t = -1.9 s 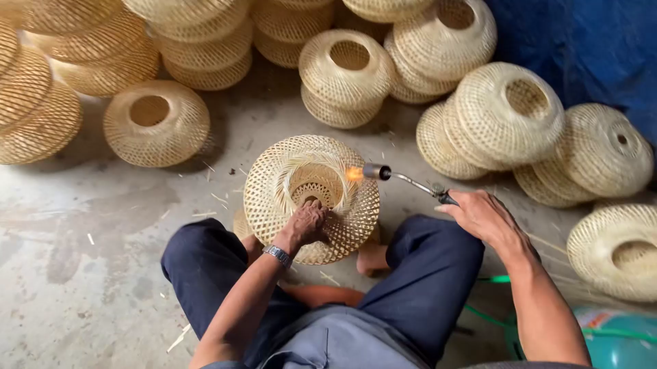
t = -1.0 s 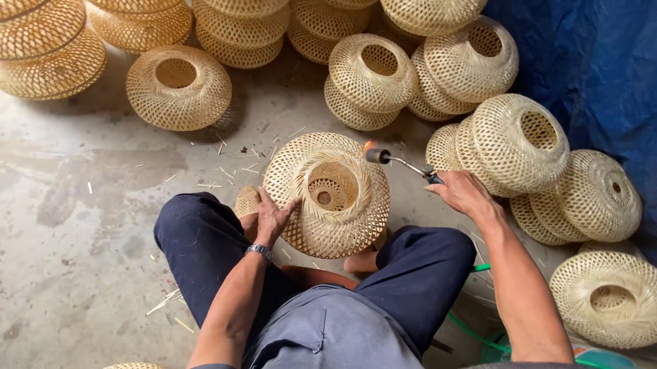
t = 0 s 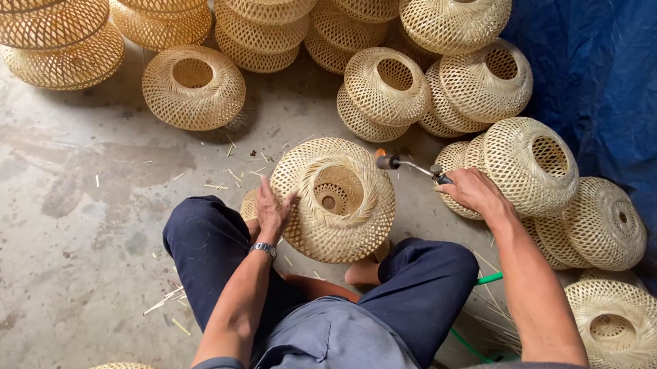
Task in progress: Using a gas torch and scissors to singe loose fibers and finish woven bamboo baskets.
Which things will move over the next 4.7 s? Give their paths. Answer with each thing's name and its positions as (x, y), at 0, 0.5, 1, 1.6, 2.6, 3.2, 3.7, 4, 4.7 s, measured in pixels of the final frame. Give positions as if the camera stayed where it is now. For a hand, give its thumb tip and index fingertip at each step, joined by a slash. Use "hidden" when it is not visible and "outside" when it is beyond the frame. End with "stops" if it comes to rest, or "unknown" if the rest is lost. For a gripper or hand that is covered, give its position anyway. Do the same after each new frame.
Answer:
woven bamboo basket: (332, 200) (327, 196) (323, 193) (325, 178) (326, 177) (324, 179) (323, 174) (320, 181) (313, 181)
gas torch with green hose: (417, 168) (420, 175) (436, 187) (438, 194) (419, 195) (427, 199) (400, 194) (391, 182) (408, 183)
left hand: (300, 191)/(269, 174) (332, 237)/(337, 208) (334, 241)/(341, 198) (331, 226)/(333, 189) (340, 230)/(338, 177) (327, 234)/(331, 189) (333, 219)/(313, 188) (308, 204)/(286, 182) (316, 212)/(303, 185)
right hand: (437, 190)/(451, 187) (446, 197)/(459, 201) (451, 209)/(464, 214) (456, 217)/(464, 222) (447, 221)/(453, 228) (450, 225)/(457, 226) (427, 218)/(439, 212) (415, 202)/(430, 200) (426, 206)/(439, 206)

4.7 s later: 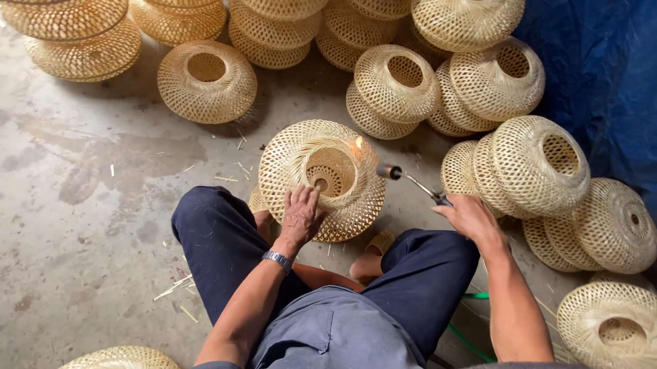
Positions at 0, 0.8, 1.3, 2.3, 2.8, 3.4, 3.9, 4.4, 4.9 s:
woven bamboo basket: (322, 180) (325, 183) (325, 181) (348, 176) (338, 168) (332, 184) (334, 186) stops
gas torch with green hose: (417, 183) (422, 159) (424, 146) (406, 114) (393, 135) (365, 187) (360, 188) (367, 188) (369, 189)
left hand: (325, 211)/(313, 184) (339, 237)/(336, 196) (337, 238)/(336, 201) (343, 223)/(350, 208) (344, 213)/(350, 203) (359, 223)/(350, 188) (332, 233)/(338, 195) (331, 229)/(339, 190) (350, 223)/(348, 187)
right hand: (435, 207)/(448, 207) (443, 176)/(454, 180) (447, 162)/(463, 167) (433, 134)/(444, 138) (420, 160)/(433, 151) (386, 209)/(394, 219) (372, 215)/(382, 211) (376, 210)/(386, 214) (378, 210)/(387, 215)

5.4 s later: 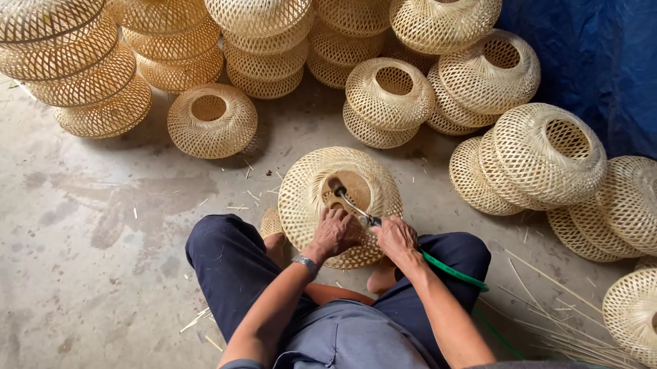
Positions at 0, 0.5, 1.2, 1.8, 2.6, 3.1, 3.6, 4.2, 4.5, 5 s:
woven bamboo basket: (340, 206) (344, 209) (338, 205) (329, 209) (320, 184) (321, 169) (328, 171) (331, 176) (333, 169) (334, 170)
gas torch with green hose: (356, 208) (368, 200) (357, 203) (355, 204) (371, 193) (378, 188) (369, 194) (370, 200) (377, 193) (371, 185)
left hand: (360, 240)/(348, 212) (359, 245)/(349, 214) (337, 253)/(340, 213) (339, 264)/(340, 228) (350, 238)/(343, 232) (329, 226)/(328, 219) (330, 222)/(344, 209) (332, 225)/(346, 213) (331, 223)/(346, 210) (333, 232)/(347, 212)
right hand: (374, 228)/(385, 228) (380, 220)/(391, 223) (375, 221)/(383, 223) (371, 224)/(382, 225) (387, 211)/(391, 212) (395, 199)/(398, 202) (386, 208)/(401, 218) (387, 212)/(406, 222) (395, 202)/(409, 207) (401, 208)/(397, 205)

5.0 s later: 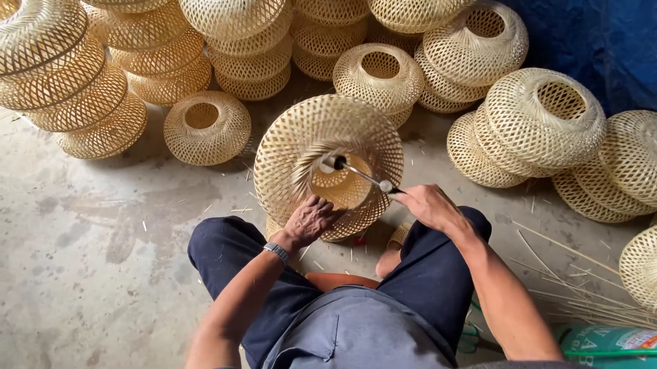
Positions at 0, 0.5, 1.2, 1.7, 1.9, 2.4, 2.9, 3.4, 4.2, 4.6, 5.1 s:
woven bamboo basket: (328, 167) (322, 196) (320, 205) (290, 158) (281, 136) (285, 142) (286, 145) (295, 167) (304, 145) (291, 146) (288, 144)
gas torch with green hose: (365, 177) (395, 198) (402, 193) (412, 186) (410, 191) (400, 192) (391, 175) (395, 195) (392, 206) (401, 199) (390, 218)
left hand: (333, 228)/(346, 207) (348, 215)/(334, 182) (329, 244)/(323, 217) (318, 200)/(304, 189) (285, 153)/(277, 137) (249, 141)/(262, 145) (252, 146)/(263, 150) (253, 136)/(267, 146) (260, 125)/(281, 147) (244, 135)/(273, 150) (240, 135)/(267, 145)
right hand: (398, 197)/(394, 195) (431, 221)/(446, 232) (434, 218)/(444, 226) (450, 220)/(458, 238) (453, 231)/(449, 240) (436, 234)/(439, 242) (427, 218)/(425, 215) (429, 235)/(434, 239) (433, 243)/(434, 251) (435, 236)/(443, 248) (428, 249)/(432, 251)

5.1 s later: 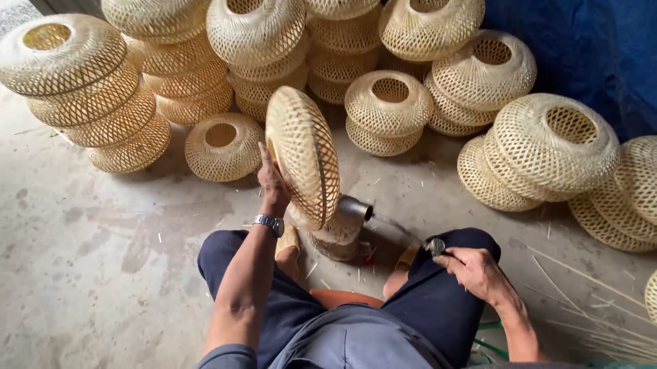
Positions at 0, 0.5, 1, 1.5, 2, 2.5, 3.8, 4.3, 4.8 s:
woven bamboo basket: (303, 158) (297, 143) (294, 145) (291, 123) (301, 141) (297, 130) (300, 147) (303, 143) (309, 149)
gas torch with green hose: (400, 229) (402, 219) (389, 216) (398, 211) (401, 215) (398, 213) (389, 225) (401, 208) (406, 207)
left hand: (259, 149)/(283, 159) (252, 153)/(279, 154) (258, 143)/(272, 136) (239, 142)/(268, 127) (251, 141)/(284, 142) (236, 135)/(280, 131) (251, 147)/(279, 152) (250, 149)/(282, 149) (257, 152)/(282, 161)
right hand: (438, 260)/(443, 263) (444, 254)/(443, 257) (430, 248)/(433, 237) (437, 247)/(444, 247) (438, 248)/(437, 239) (439, 246)/(440, 240) (433, 256)/(434, 247) (445, 246)/(446, 253) (445, 245)/(450, 251)

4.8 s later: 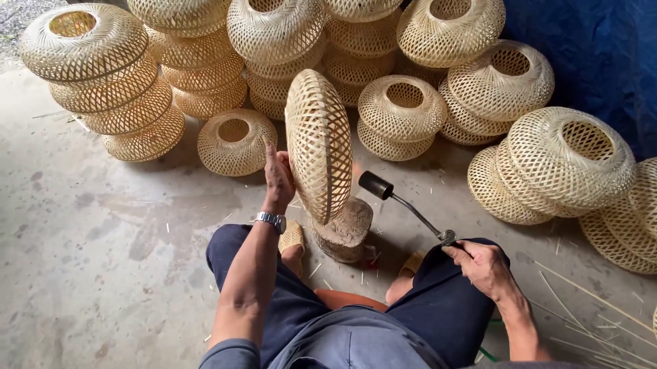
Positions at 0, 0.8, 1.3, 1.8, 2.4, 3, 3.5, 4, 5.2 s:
woven bamboo basket: (318, 147) (309, 137) (300, 132) (314, 128) (305, 130) (305, 145) (313, 162) (308, 174) (305, 200)
gas torch with green hose: (412, 209) (406, 210) (402, 213) (403, 212) (400, 207) (405, 174) (429, 136) (450, 126) (492, 142)
left hand: (267, 147)/(290, 157) (254, 131)/(296, 135) (251, 135)/(282, 131) (253, 128)/(292, 137) (254, 137)/(291, 139) (269, 152)/(283, 159) (278, 165)/(288, 168) (276, 176)/(283, 173) (271, 197)/(289, 193)
right hand: (448, 249)/(453, 255) (445, 245)/(447, 243) (442, 247)/(446, 254) (447, 248)/(450, 255) (443, 246)/(446, 242) (450, 209)/(449, 208) (482, 172)/(483, 170) (507, 156)/(499, 153) (559, 157)/(584, 185)

